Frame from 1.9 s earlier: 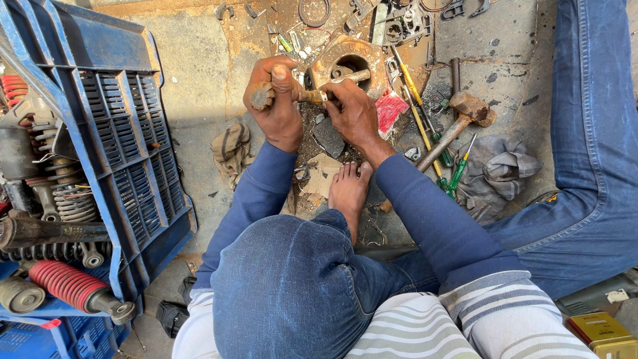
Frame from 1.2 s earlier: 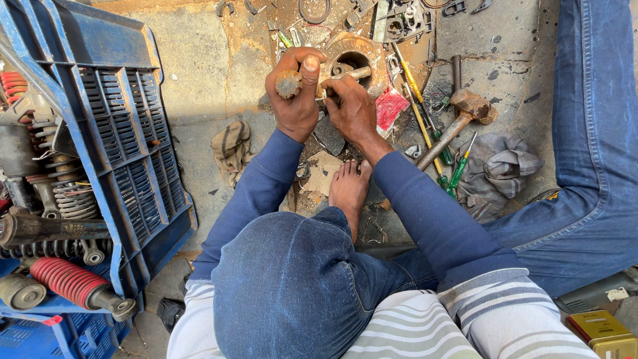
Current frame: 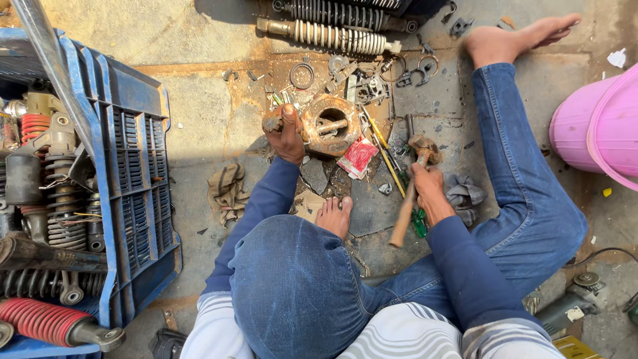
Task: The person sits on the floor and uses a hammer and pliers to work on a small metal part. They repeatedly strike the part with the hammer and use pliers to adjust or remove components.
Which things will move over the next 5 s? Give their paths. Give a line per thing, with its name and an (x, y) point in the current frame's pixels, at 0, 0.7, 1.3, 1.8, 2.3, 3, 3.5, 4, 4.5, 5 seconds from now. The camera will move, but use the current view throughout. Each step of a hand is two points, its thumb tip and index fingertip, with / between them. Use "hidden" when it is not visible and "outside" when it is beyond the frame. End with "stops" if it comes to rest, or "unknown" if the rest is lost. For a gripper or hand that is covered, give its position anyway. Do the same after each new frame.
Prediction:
wooden-handled hammer: (415, 182) (336, 156) (314, 119) (389, 154) (408, 198) stops
rusty steel chisel: (284, 128) (311, 124) (304, 122) (274, 154) (295, 163) (286, 153) (276, 151) (275, 152) (276, 151) (289, 146)
left hand: (287, 104)/(294, 110) (329, 109)/(330, 108) (320, 109)/(318, 118) (278, 139)/(279, 147) (309, 163)/(294, 158) (293, 160)/(287, 157) (297, 139)/(291, 136) (298, 139)/(295, 137) (298, 143)/(292, 140) (301, 139)/(297, 137)
right hand: (409, 157)/(411, 163) (366, 154)/(351, 106) (367, 135)/(340, 88) (390, 169)/(379, 130) (395, 193)/(400, 197) (387, 190)/(391, 190) stops

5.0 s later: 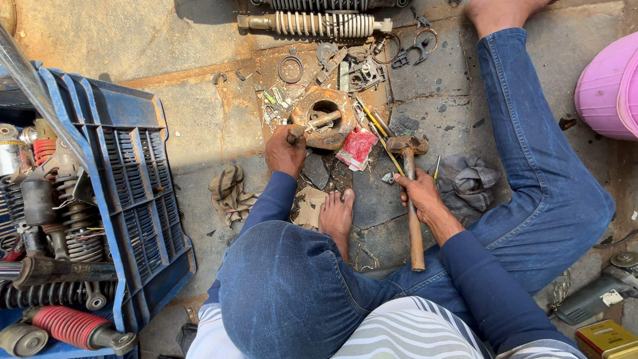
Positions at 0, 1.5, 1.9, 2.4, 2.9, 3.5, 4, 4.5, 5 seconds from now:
rusty steel chisel: (291, 141) (282, 130) (288, 134) (290, 137) (287, 126) (290, 127) (281, 130) (286, 132) (267, 117)
left hand: (303, 132)/(299, 131) (297, 126)/(292, 121) (305, 131)/(297, 128) (306, 135)/(296, 135) (299, 125)/(294, 122) (303, 127)/(292, 123) (293, 131)/(292, 132) (296, 136)/(290, 125) (259, 89)/(267, 100)

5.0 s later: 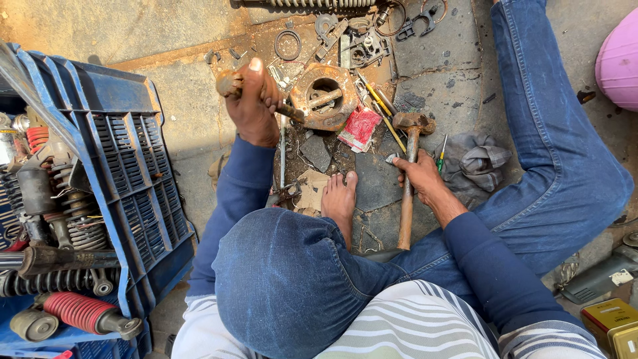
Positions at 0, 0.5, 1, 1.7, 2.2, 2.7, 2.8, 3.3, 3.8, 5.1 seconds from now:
wooden-handled hammer: (410, 163) (409, 164) (410, 163) (393, 96) (344, 120) (359, 136) (369, 141) (386, 135) (387, 133) (391, 142)
rusty steel chisel: (264, 99) (272, 90) (276, 93) (307, 82) (325, 75) (332, 86) (334, 86) (340, 91) (339, 86) (343, 98)
left hand: (254, 68)/(263, 80) (277, 65)/(279, 65) (283, 67)/(283, 69) (321, 64)/(318, 76) (339, 66)/(335, 59) (345, 76)/(342, 70) (347, 76)/(343, 73) (356, 82)/(349, 80) (355, 76)/(352, 80) (362, 92)/(358, 82)
right hand: (393, 160)/(403, 157) (392, 161)/(403, 159) (396, 159)/(404, 158) (395, 117)/(407, 51) (354, 110)/(334, 63) (371, 121)/(358, 79) (371, 125)/(359, 83) (386, 123)/(380, 82) (387, 131)/(390, 86) (397, 139)/(393, 106)

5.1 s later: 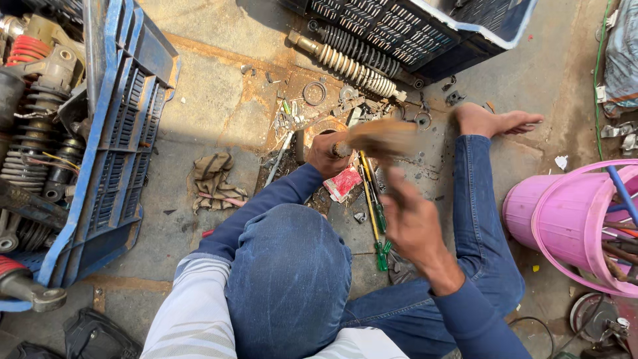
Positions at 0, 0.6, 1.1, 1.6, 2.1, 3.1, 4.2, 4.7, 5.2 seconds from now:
wooden-handled hammer: (399, 194) (395, 195) (528, 210) (401, 218) (386, 225) (391, 217) stops
rusty steel chisel: (335, 152) (340, 148) (341, 150) (290, 126) (266, 163) (266, 173) (262, 172) (271, 173) (282, 166)
left hand: (351, 153)/(352, 145) (361, 150)/(361, 144) (354, 151)/(348, 150) (306, 116)/(291, 123) (279, 161)/(269, 162) (275, 167)/(265, 163) (269, 168)/(259, 160) (272, 174)/(262, 165) (318, 177)/(321, 159)
right hand: (387, 197)/(394, 171) (395, 201)/(400, 175) (477, 232)/(482, 206) (385, 211)/(386, 213) (376, 222)/(388, 228) (327, 185)/(316, 158) (331, 176)/(317, 164) (328, 171)/(325, 165) (326, 178)/(329, 159)

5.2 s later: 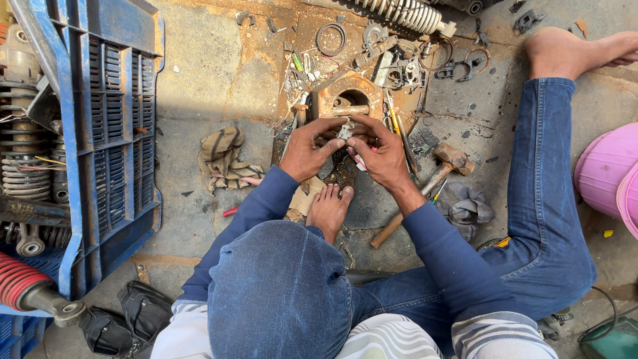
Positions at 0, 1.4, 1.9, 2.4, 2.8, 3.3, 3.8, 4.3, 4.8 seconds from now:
small grey metal part: (346, 131) (344, 149) (335, 143) (318, 136) (298, 77) (407, 165) (412, 139) (332, 75) (345, 52)
red-handled pliers: (237, 208) (237, 208) (237, 208) (237, 208) (237, 208) (237, 208) (237, 208) (264, 215) outside
left hand: (342, 143)/(344, 120) (337, 155)/(344, 138) (332, 150)/(333, 136) (317, 145)/(317, 127) (299, 86)/(301, 64) (401, 204)/(400, 139) (407, 175)/(414, 115) (332, 95)/(321, 44) (347, 80)/(349, 31)
right hand: (351, 143)/(354, 120) (353, 137)/(355, 144) (347, 148)/(349, 145) (428, 180)/(427, 171) (434, 188)/(441, 179) (423, 154)/(434, 149) (273, 185)/(265, 179) (238, 180)/(241, 174) (323, 167)/(312, 152)

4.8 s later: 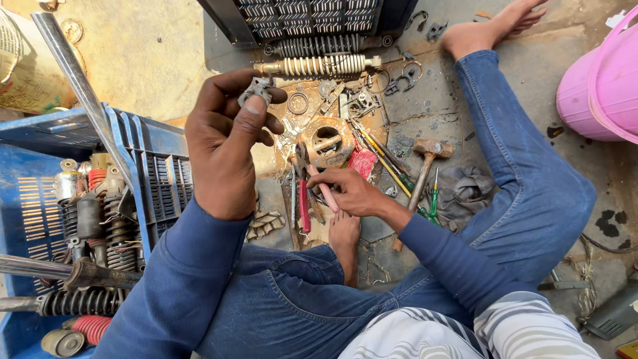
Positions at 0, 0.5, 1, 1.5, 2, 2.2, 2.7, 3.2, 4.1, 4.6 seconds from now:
small grey metal part: (256, 91) (304, 96) (327, 115) (340, 129) (349, 132) (351, 139) (357, 141) (337, 141) (336, 136) (332, 132)
red-handled pliers: (307, 184) (376, 135) (373, 175) (374, 184) (384, 185) (387, 190) (395, 176) (398, 181) (394, 185) (401, 184)
left hand: (260, 102)/(258, 81) (305, 107)/(307, 89) (321, 124)/(332, 107) (333, 139)/(350, 121) (350, 144)/(355, 116) (351, 153)/(355, 125) (351, 155)/(351, 137) (339, 134)/(339, 140) (352, 136)/(340, 134) (348, 131)/(336, 130)
right hand: (322, 192)/(311, 183) (369, 165)/(367, 137) (380, 214)/(348, 171) (382, 219)/(352, 194) (391, 221)/(367, 213) (389, 224)/(370, 220) (384, 193)/(383, 189) (388, 203)/(390, 198) (392, 214)/(376, 201) (401, 215)/(378, 195)

